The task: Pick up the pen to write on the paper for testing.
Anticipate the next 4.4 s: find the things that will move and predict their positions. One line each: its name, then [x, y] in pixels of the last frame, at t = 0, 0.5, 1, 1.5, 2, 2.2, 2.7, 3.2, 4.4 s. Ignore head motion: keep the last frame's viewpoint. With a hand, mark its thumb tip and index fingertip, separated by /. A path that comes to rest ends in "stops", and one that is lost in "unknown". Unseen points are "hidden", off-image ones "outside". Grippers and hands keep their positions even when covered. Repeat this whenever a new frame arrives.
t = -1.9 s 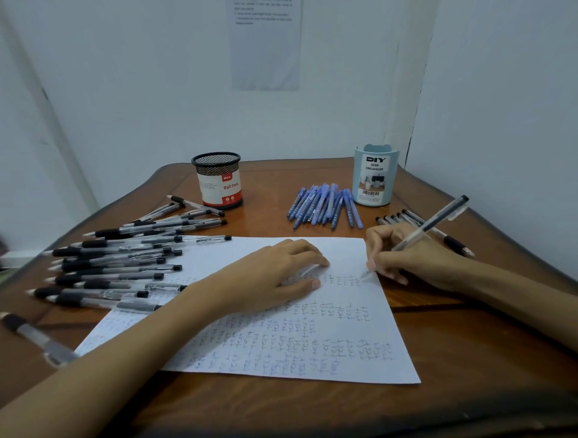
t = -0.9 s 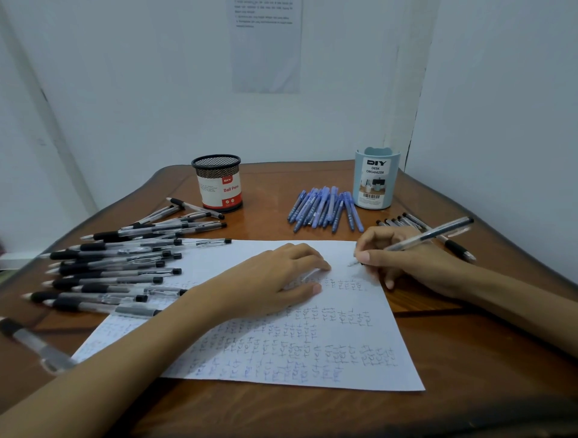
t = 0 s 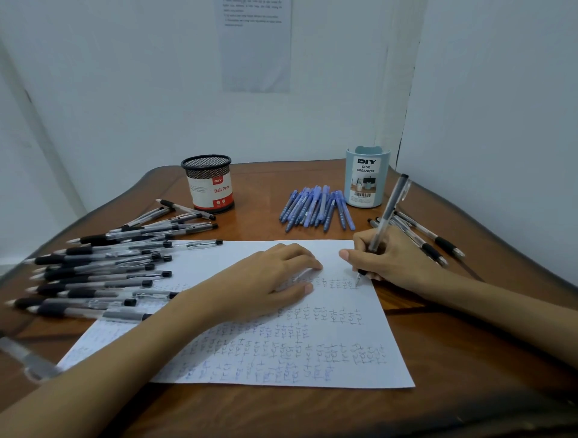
clear pen with black grip: [383, 228] [385, 227] [385, 223] [405, 213] [405, 227] [409, 225] [409, 222] [411, 214] [416, 213]
right hand: [336, 246]/[360, 265] [336, 243]/[359, 262] [338, 242]/[361, 260] [361, 201]/[357, 250] [373, 196]/[359, 216] [376, 192]/[358, 211] [393, 177]/[363, 190] [386, 187]/[361, 186] [392, 194]/[371, 197]

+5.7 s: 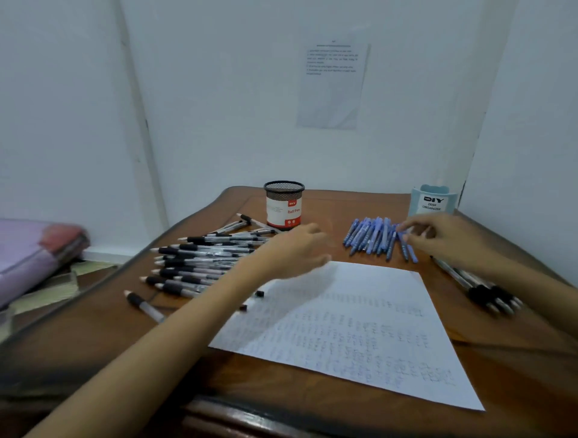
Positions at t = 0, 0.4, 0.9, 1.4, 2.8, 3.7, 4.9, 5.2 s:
clear pen with black grip: hidden [248, 253] [286, 235] [457, 250] [460, 263] stops
left hand: [331, 254]/[331, 240] [232, 231]/[234, 222] [232, 235]/[236, 223] [371, 271]/[374, 262] [379, 285]/[387, 274] stops
right hand: [401, 234]/[393, 230] [261, 249]/[264, 242] [286, 230]/[288, 225] [450, 215]/[451, 196] [405, 265]/[434, 285] [409, 270]/[429, 287] stops

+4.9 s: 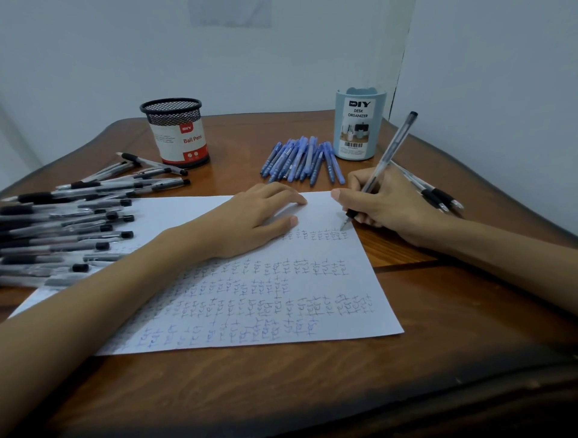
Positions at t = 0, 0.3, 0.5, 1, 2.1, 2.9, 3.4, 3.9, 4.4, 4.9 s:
clear pen with black grip: [379, 170] [381, 168] [386, 159] [390, 162] [424, 180] [418, 185] [418, 185] hidden hidden hidden
clear pen with black grip: [59, 258] [59, 258] [59, 258] [59, 258] [59, 258] [48, 261] [180, 178] [385, 173] [411, 184] [392, 158]
left hand: [299, 215]/[309, 201] [299, 216]/[310, 200] [298, 215]/[310, 200] [300, 215]/[314, 197] [300, 215]/[313, 196] outside [67, 203]/[90, 186] [294, 194]/[304, 184] [318, 215]/[327, 194] [319, 215]/[328, 195]
right hand: [330, 190]/[351, 206] [333, 190]/[352, 206] [328, 178]/[350, 199] [366, 132]/[345, 153] [384, 161]/[387, 149] [78, 255]/[84, 246] [197, 144]/[200, 153] [372, 139]/[369, 120] [395, 135]/[389, 127] [367, 158]/[375, 141]

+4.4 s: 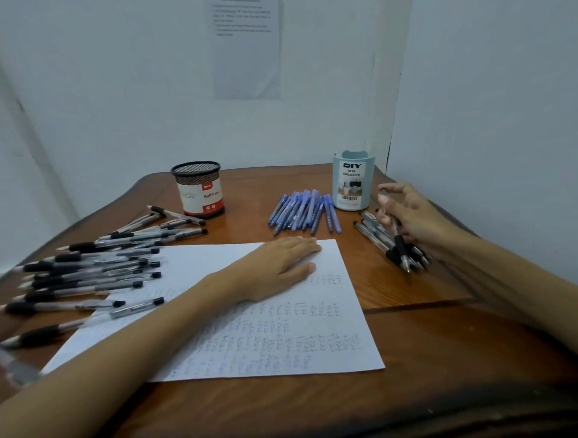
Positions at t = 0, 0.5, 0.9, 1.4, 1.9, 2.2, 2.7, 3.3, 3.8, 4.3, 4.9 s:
clear pen with black grip: [396, 235] [374, 216] [361, 233] [368, 231] [370, 228] [372, 227] [373, 226] [384, 232] [379, 241] [413, 232] [413, 234]
left hand: [316, 262]/[325, 243] [316, 262]/[325, 243] [307, 261]/[316, 246] [308, 259]/[317, 245] [307, 259]/[317, 245] [307, 259]/[317, 245] [307, 259]/[317, 245] [307, 259]/[318, 244] [307, 258]/[318, 244] [324, 264]/[336, 249] [314, 252]/[325, 239]
right hand: [379, 194]/[375, 186] [355, 215]/[361, 201] [333, 224]/[325, 239] [333, 237]/[351, 253] [339, 235]/[352, 251] [341, 234]/[354, 250] [344, 234]/[355, 248] [354, 198]/[348, 212] [351, 209]/[335, 219] [397, 219]/[393, 203] [395, 221]/[397, 212]

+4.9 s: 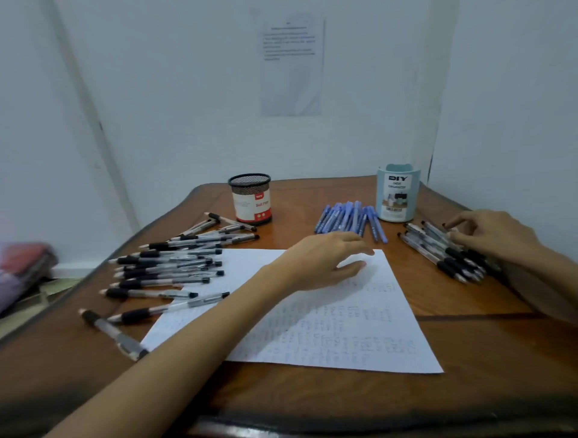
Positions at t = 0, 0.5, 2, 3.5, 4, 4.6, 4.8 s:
clear pen with black grip: [170, 307] [170, 307] [404, 243] [429, 253] [423, 255] stops
left hand: [366, 260]/[376, 248] [231, 241]/[243, 230] [315, 262]/[321, 251] [335, 269]/[344, 251] stops
right hand: [445, 234]/[447, 225] [324, 246]/[318, 246] [402, 195]/[401, 194] [376, 260]/[411, 275] [380, 267]/[404, 278] stops

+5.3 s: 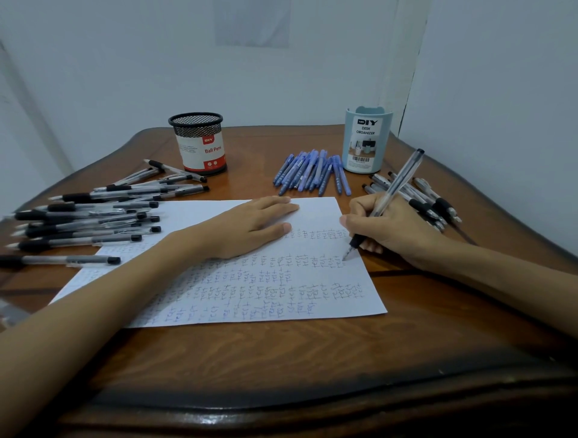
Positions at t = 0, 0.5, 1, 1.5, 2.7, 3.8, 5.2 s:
clear pen with black grip: [384, 204] [388, 200] [403, 182] [386, 200] [444, 197] [440, 202] hidden
clear pen with black grip: hidden hidden hidden hidden hidden [118, 203] [364, 196]
left hand: [290, 224]/[302, 203] [290, 223]/[301, 204] [280, 210]/[294, 205] [281, 217]/[295, 207] [313, 234]/[328, 219] [83, 208]/[99, 185] [281, 211]/[293, 199]
right hand: [337, 216]/[360, 232] [341, 213]/[362, 226] [350, 185]/[363, 188] [355, 174]/[341, 202] [423, 178]/[430, 180] [155, 194]/[154, 194] [359, 167]/[353, 163]

